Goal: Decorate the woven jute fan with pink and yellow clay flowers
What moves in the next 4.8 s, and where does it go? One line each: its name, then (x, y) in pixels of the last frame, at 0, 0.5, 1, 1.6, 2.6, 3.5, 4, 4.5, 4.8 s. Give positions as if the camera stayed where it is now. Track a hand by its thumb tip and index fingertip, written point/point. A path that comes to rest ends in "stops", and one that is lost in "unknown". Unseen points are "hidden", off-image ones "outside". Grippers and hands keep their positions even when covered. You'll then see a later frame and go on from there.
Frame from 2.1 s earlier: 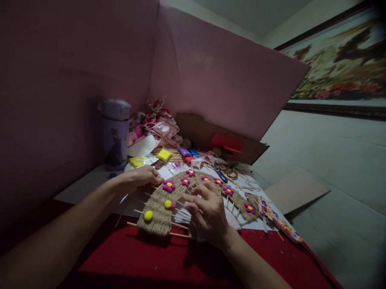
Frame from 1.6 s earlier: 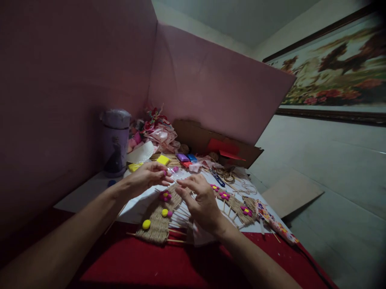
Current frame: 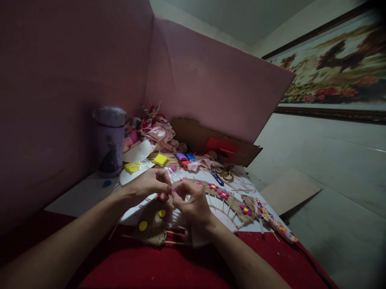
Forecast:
pink clay petal: hidden hidden hidden hidden (181, 179) (178, 189) (173, 202) (171, 206) (171, 206)
left hand: (171, 189)/(169, 186) (172, 181)/(173, 181) (175, 179)/(167, 188) (174, 177)/(167, 189) (154, 191)/(154, 190) (165, 192)/(167, 190) (165, 192)/(167, 193) stops
right hand: (173, 192)/(174, 196) (179, 184)/(177, 180) (177, 188)/(172, 183) (176, 188)/(174, 185) (188, 177)/(181, 179) (179, 191)/(177, 189) (177, 202)/(173, 204) (175, 206)/(172, 209) (179, 207)/(170, 210)

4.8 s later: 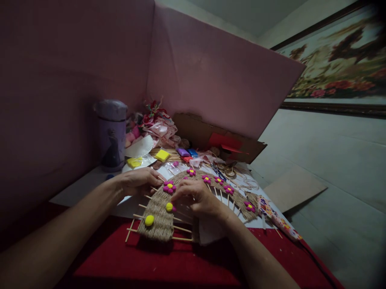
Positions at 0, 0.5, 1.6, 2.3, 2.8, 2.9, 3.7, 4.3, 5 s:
small pink clay lump: hidden hidden hidden hidden hidden hidden hidden (165, 165) (174, 181)
left hand: (166, 187)/(168, 188) (166, 186)/(167, 187) (166, 184)/(166, 186) (167, 184)/(166, 185) (167, 185)/(165, 186) (166, 185)/(166, 185) (162, 186)/(163, 186) (168, 168)/(167, 169) (174, 179)/(173, 180)
right hand: (180, 202)/(171, 204) (181, 201)/(177, 202) (187, 209)/(177, 205) (182, 211)/(171, 205) (187, 209)/(175, 205) (186, 208)/(176, 204) (189, 204)/(177, 199) (182, 181)/(174, 175) (175, 183)/(172, 183)

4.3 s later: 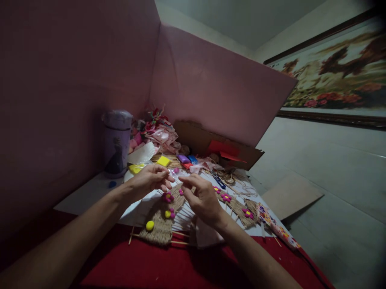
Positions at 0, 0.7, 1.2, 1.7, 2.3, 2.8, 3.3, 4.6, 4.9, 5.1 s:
small pink clay lump: (168, 173) (177, 189) (175, 188) (183, 186) (184, 181) (180, 182) (182, 180) (187, 181) (188, 178) (191, 178)
left hand: (171, 176)/(170, 176) (177, 187)/(176, 187) (176, 189)/(176, 188) (173, 187)/(175, 183) (176, 183)/(174, 186) (175, 186)/(175, 184) (174, 182)/(177, 180) (176, 184)/(173, 182) (175, 181)/(175, 181) (175, 182)/(170, 184)
right hand: (184, 188)/(177, 182) (177, 190)/(175, 190) (179, 192)/(176, 191) (184, 187)/(185, 184) (187, 182)/(186, 180) (184, 182)/(179, 179) (185, 182)/(182, 180) (192, 176)/(187, 179) (193, 176)/(188, 176) (194, 174)/(188, 181)

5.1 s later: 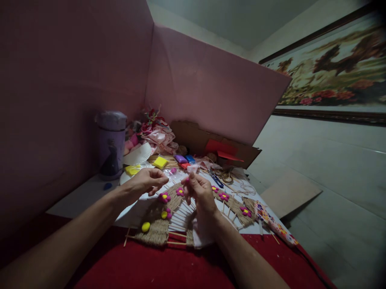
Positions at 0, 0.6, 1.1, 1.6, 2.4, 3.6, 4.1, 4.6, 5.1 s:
small pink clay lump: (187, 177) (180, 182) stops
pink clay petal: (166, 180) (164, 205) (165, 208) stops
left hand: (170, 182)/(166, 185) (165, 206)/(165, 204) (164, 209)/(169, 208) (165, 208)/(165, 205) (159, 205)/(166, 208) (155, 203)/(168, 202) (155, 208)/(168, 210) (154, 210)/(170, 208) (164, 217)/(164, 222)
right hand: (189, 174)/(184, 181) (179, 183)/(182, 181) stops

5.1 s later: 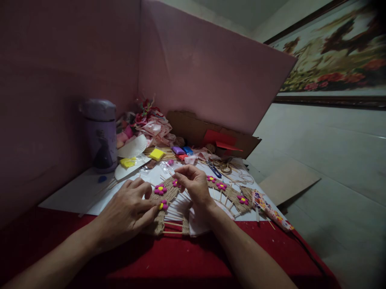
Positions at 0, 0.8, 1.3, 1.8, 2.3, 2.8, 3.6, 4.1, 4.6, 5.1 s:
small pink clay lump: (175, 174) (175, 173) (174, 175) (165, 184) (157, 192) (161, 187) (166, 183) stops
pink clay petal: hidden hidden hidden hidden hidden (154, 188) (152, 189) (155, 201) stops
left hand: (158, 208)/(158, 213) (153, 194)/(155, 196) (153, 203)/(165, 202) (152, 192)/(161, 189) (161, 193)/(157, 194) (157, 191)/(154, 192) (156, 191)/(152, 193) (157, 202)/(158, 201) (157, 204)/(157, 205) (161, 203)/(157, 205)
right hand: (174, 174)/(176, 173) (175, 172)/(176, 174) (172, 174)/(173, 180) (163, 186)/(165, 181) (157, 198)/(159, 195) (162, 192)/(162, 191) (169, 184)/(168, 186) stops

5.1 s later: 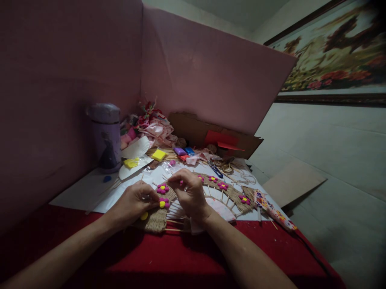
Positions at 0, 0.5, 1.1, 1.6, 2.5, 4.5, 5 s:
small pink clay lump: (168, 182) (168, 183) (167, 183) (168, 183) (169, 180) (195, 162) (185, 160)
left hand: (163, 202)/(160, 203) (159, 194)/(156, 195) (160, 195)/(155, 194) (163, 198)/(156, 194) (150, 193)/(155, 195) unknown
right hand: (172, 183)/(170, 185) (171, 183)/(169, 186) (172, 183)/(169, 185) (171, 183)/(169, 185) (172, 182)/(171, 184) (196, 161)/(194, 168) (184, 166)/(183, 158)

